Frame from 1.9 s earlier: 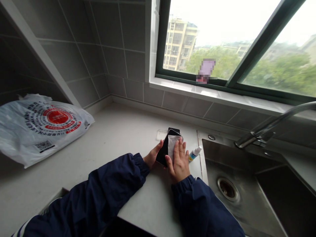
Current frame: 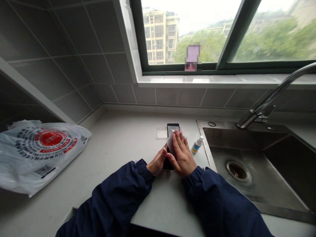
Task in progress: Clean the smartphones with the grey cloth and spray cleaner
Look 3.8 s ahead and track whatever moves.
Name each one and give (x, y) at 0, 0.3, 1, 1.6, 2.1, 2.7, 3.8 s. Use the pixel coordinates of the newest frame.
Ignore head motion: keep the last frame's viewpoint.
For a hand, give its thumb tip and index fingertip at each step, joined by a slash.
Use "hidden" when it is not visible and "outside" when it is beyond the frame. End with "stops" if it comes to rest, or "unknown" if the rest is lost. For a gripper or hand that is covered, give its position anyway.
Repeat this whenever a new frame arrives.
pink smartphone: (170, 153) (167, 145) (161, 140) (166, 142) (167, 146) (158, 141) (169, 155)
grey cloth: (172, 142) (169, 141) (164, 147) (167, 145) (171, 143) (165, 148) (173, 142)
left hand: (159, 141)/(169, 136) (156, 140)/(172, 141) (146, 135)/(163, 133) (153, 137)/(169, 134) (158, 140)/(172, 138) (145, 136)/(163, 134) (161, 143)/(174, 136)
right hand: (168, 154)/(175, 135) (162, 163)/(162, 144) (162, 168)/(153, 157) (166, 159)/(166, 142) (164, 160)/(165, 141) (165, 161)/(159, 153) (169, 153)/(177, 134)

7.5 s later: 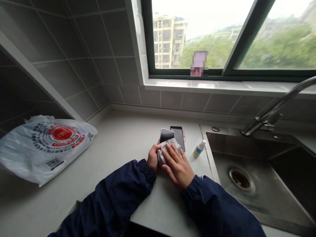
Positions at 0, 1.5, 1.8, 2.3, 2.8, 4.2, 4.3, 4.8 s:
pink smartphone: (166, 142) (169, 144) (168, 143) (173, 160) (173, 153) (166, 143) stops
grey cloth: (168, 149) (169, 148) (167, 149) (176, 146) (173, 145) (166, 150) stops
left hand: (162, 146)/(169, 142) (158, 139)/(175, 143) (153, 138)/(176, 145) (170, 148)/(177, 143) (160, 143)/(178, 146) (153, 135)/(170, 137) (153, 135)/(170, 137) (157, 138)/(172, 137)
right hand: (165, 164)/(162, 150) (164, 167)/(162, 150) (162, 172)/(158, 156) (173, 156)/(174, 141) (165, 164)/(163, 155) (164, 167)/(161, 163) (166, 165)/(162, 162) (168, 162)/(162, 155)

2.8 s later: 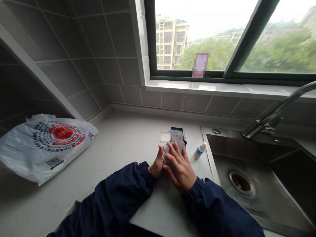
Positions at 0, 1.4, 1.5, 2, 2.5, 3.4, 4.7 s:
pink smartphone: (173, 155) (167, 145) (166, 145) (168, 146) (172, 147) (174, 158) (163, 143)
grey cloth: (174, 146) (167, 151) (166, 151) (168, 151) (172, 149) (185, 148) (168, 153)
left hand: (161, 145)/(178, 147) (154, 136)/(171, 138) (154, 137)/(171, 138) (157, 139)/(173, 139) (163, 143)/(179, 145) (176, 161)/(182, 147) (151, 137)/(166, 137)
right hand: (166, 166)/(163, 156) (165, 169)/(162, 165) (166, 166)/(163, 163) (169, 163)/(163, 156) (166, 165)/(167, 147) (180, 157)/(187, 140) (164, 170)/(160, 157)

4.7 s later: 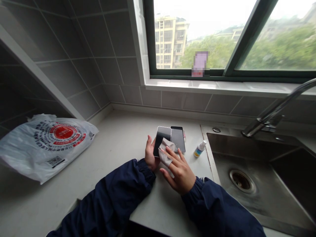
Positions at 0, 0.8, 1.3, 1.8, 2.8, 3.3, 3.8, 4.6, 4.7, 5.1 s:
pink smartphone: (162, 142) (166, 143) (171, 152) (169, 148) (172, 157) (170, 158) (169, 150) (168, 145) (168, 145) (166, 143)
grey cloth: (167, 151) (171, 148) (175, 148) (174, 151) (182, 149) (183, 152) (178, 152) (173, 155) (174, 155) (176, 153)
left hand: (151, 136)/(166, 136) (158, 137)/(170, 136) (165, 145)/(177, 140) (162, 141)/(175, 138) (172, 153)/(182, 146) (163, 145)/(182, 146) (160, 139)/(179, 142) (163, 140)/(173, 141) stops
right hand: (164, 169)/(160, 155) (166, 164)/(169, 145) (174, 157)/(179, 141) (174, 159)/(175, 143) (183, 153)/(185, 138) (186, 151)/(188, 138) (182, 152)/(185, 141) (178, 153)/(178, 148) (179, 152)/(178, 148) (181, 153)/(180, 147)

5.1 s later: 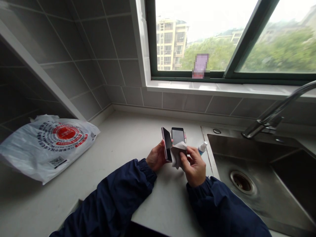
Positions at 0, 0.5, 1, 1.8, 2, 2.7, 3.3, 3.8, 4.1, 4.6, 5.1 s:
pink smartphone: (167, 144) (166, 144) (170, 142) (165, 147) (164, 147) (162, 148) (166, 153) (168, 158) (170, 163) (165, 155) (163, 148)
grey cloth: (178, 153) (176, 153) (176, 166) (167, 170) (169, 173) (177, 169) (179, 142) (172, 146) (176, 144) (169, 147) (166, 155)
left hand: (164, 140)/(174, 141) (166, 142)/(169, 138) (157, 136)/(166, 136) (151, 136)/(169, 137) (149, 136)/(169, 137) (147, 135)/(168, 137) (153, 138)/(175, 142) (158, 139)/(179, 144) (163, 141)/(183, 146) (155, 138)/(177, 145) (149, 137)/(170, 141)
right hand: (182, 153)/(181, 147) (172, 161)/(173, 151) (177, 156)/(174, 153) (175, 155)/(175, 155) (172, 157)/(172, 158) (175, 154)/(176, 156) (175, 161)/(174, 147) (167, 166)/(165, 151) (170, 162)/(171, 145) (164, 169)/(160, 157) (161, 174)/(157, 160)

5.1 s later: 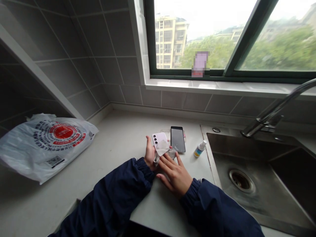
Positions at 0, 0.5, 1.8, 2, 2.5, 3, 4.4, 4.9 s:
pink smartphone: (162, 147) (169, 161) (167, 160) (166, 160) (159, 147) (165, 159) (161, 148) (162, 149)
grey cloth: (164, 154) (174, 145) (174, 142) (174, 142) (161, 154) (173, 143) (165, 156) (166, 163)
left hand: (148, 137)/(169, 140) (163, 142)/(181, 143) (160, 139)/(182, 146) (159, 138)/(181, 144) (146, 135)/(166, 139) (159, 138)/(180, 145) (149, 135)/(170, 139) (150, 134)/(170, 140)
right hand: (159, 173)/(156, 159) (167, 163)/(167, 147) (167, 162)/(169, 144) (169, 161)/(169, 145) (161, 172)/(157, 164) (166, 163)/(167, 147) (166, 166)/(162, 168) (167, 163)/(164, 158)

